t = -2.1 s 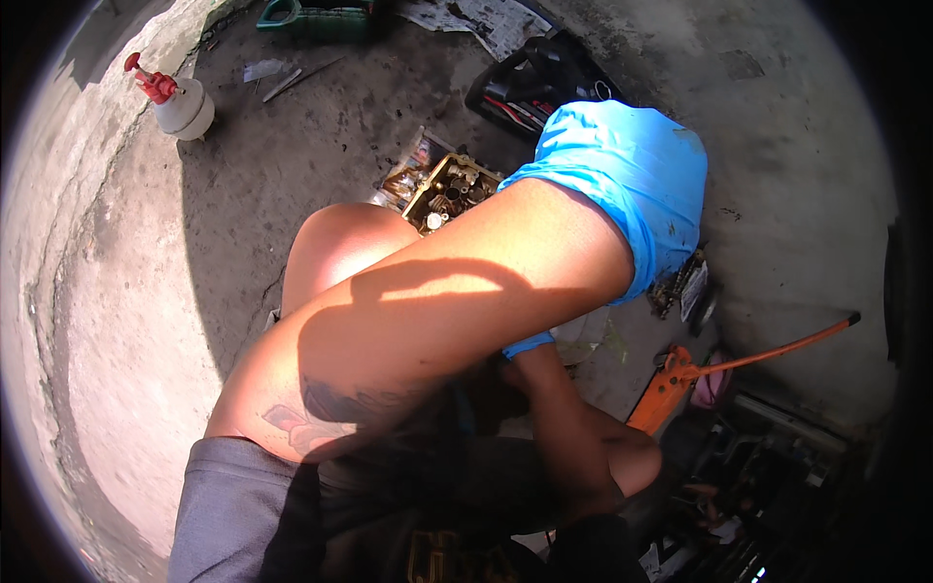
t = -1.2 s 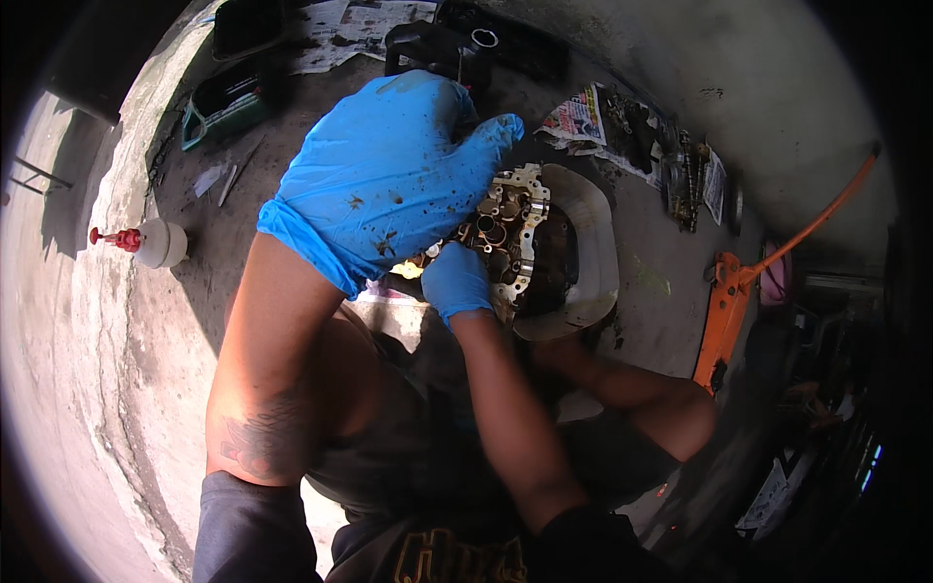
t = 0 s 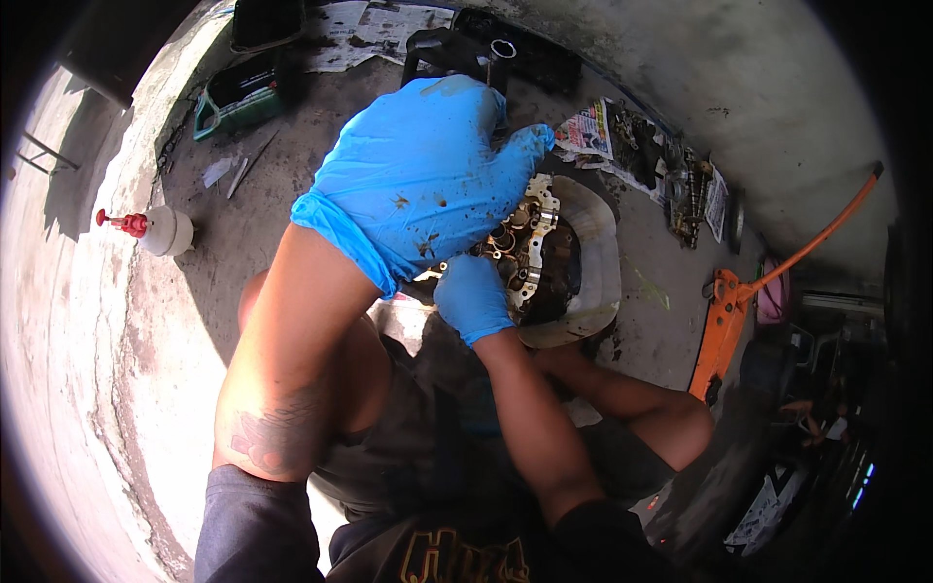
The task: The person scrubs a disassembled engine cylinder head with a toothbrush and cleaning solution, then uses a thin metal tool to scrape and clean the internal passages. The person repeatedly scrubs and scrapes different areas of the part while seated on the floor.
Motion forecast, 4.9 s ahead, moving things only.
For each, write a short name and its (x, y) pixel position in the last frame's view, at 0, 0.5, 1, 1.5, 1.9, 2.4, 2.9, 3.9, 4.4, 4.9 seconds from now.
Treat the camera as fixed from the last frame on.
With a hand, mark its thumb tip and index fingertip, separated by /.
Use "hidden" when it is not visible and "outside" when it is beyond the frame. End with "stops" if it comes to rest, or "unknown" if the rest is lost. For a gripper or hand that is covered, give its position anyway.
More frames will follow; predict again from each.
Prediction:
toothbrush: hidden (458, 251) (458, 255) (460, 255) (448, 253) (449, 250) (452, 254) (550, 246) (594, 244) (528, 231)
thin metal pick: (488, 74) (496, 76) (506, 86) (507, 97) (513, 95) (517, 99) (515, 99) (496, 107) (491, 92) (474, 78)
right hand: (451, 279)/(452, 277) (447, 275)/(449, 278) (444, 280)/(445, 279) (442, 280)/(445, 281) (440, 281)/(442, 280) (438, 283)/(437, 280) (434, 284)/(434, 277) (549, 314)/(548, 312) (623, 261)/(614, 252) (557, 244)/(555, 241)

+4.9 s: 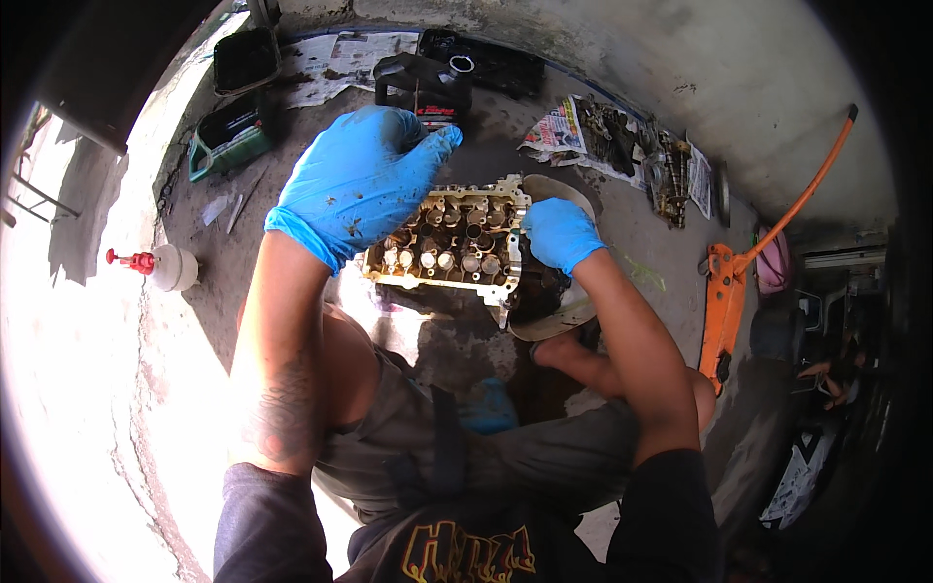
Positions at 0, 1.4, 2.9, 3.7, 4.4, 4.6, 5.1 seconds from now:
toothbrush: (506, 229) hidden hidden (556, 231) hidden hidden hidden
thin metal pick: (417, 96) (421, 112) (414, 117) (442, 122) (446, 130) (444, 133) (444, 146)
left hand: (455, 142)/(419, 155) (420, 144)/(392, 136) (408, 151)/(381, 143) (443, 143)/(420, 151) (442, 156)/(418, 161) (442, 155)/(416, 150) (460, 181)/(420, 191)
right hand: (535, 237)/(533, 235) (495, 243)/(494, 241) (513, 271)/(514, 266) (578, 256)/(572, 259) (588, 287)/(590, 288) (569, 305)/(569, 303) (570, 300)/(568, 300)

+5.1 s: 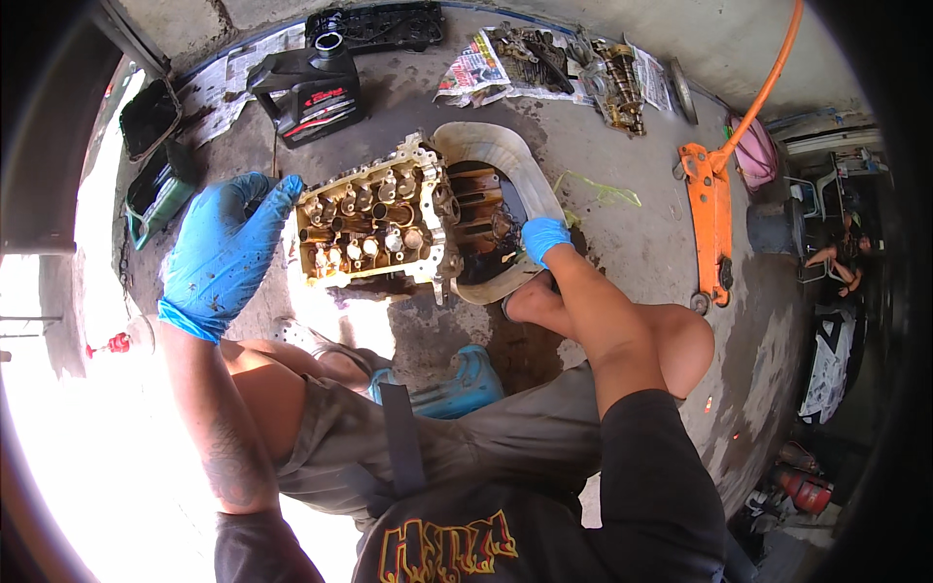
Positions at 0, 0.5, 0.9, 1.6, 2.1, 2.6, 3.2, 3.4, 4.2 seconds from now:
toothbrush: hidden (504, 227) (477, 190) (477, 192) (487, 179) (500, 180) (490, 184) (520, 167) (485, 269)
thin metal pick: (276, 154) (248, 139) (232, 138) (212, 126) hidden hidden hidden hidden (199, 199)
left hand: (297, 185)/(274, 208) (282, 178)/(267, 194) (266, 174)/(257, 189) (268, 152)/(263, 175) (230, 166)/(229, 188) (236, 170)/(236, 193) (240, 167)/(233, 190) (227, 188)/(220, 208) (200, 236)/(192, 253)
right hand: (532, 244)/(530, 243) (537, 223)/(524, 218) (500, 196)/(487, 187) (500, 202)/(491, 189) (506, 177)/(494, 170) (507, 180)/(501, 175) (505, 181)/(496, 174) (546, 173)/(537, 168) (510, 255)/(504, 255)

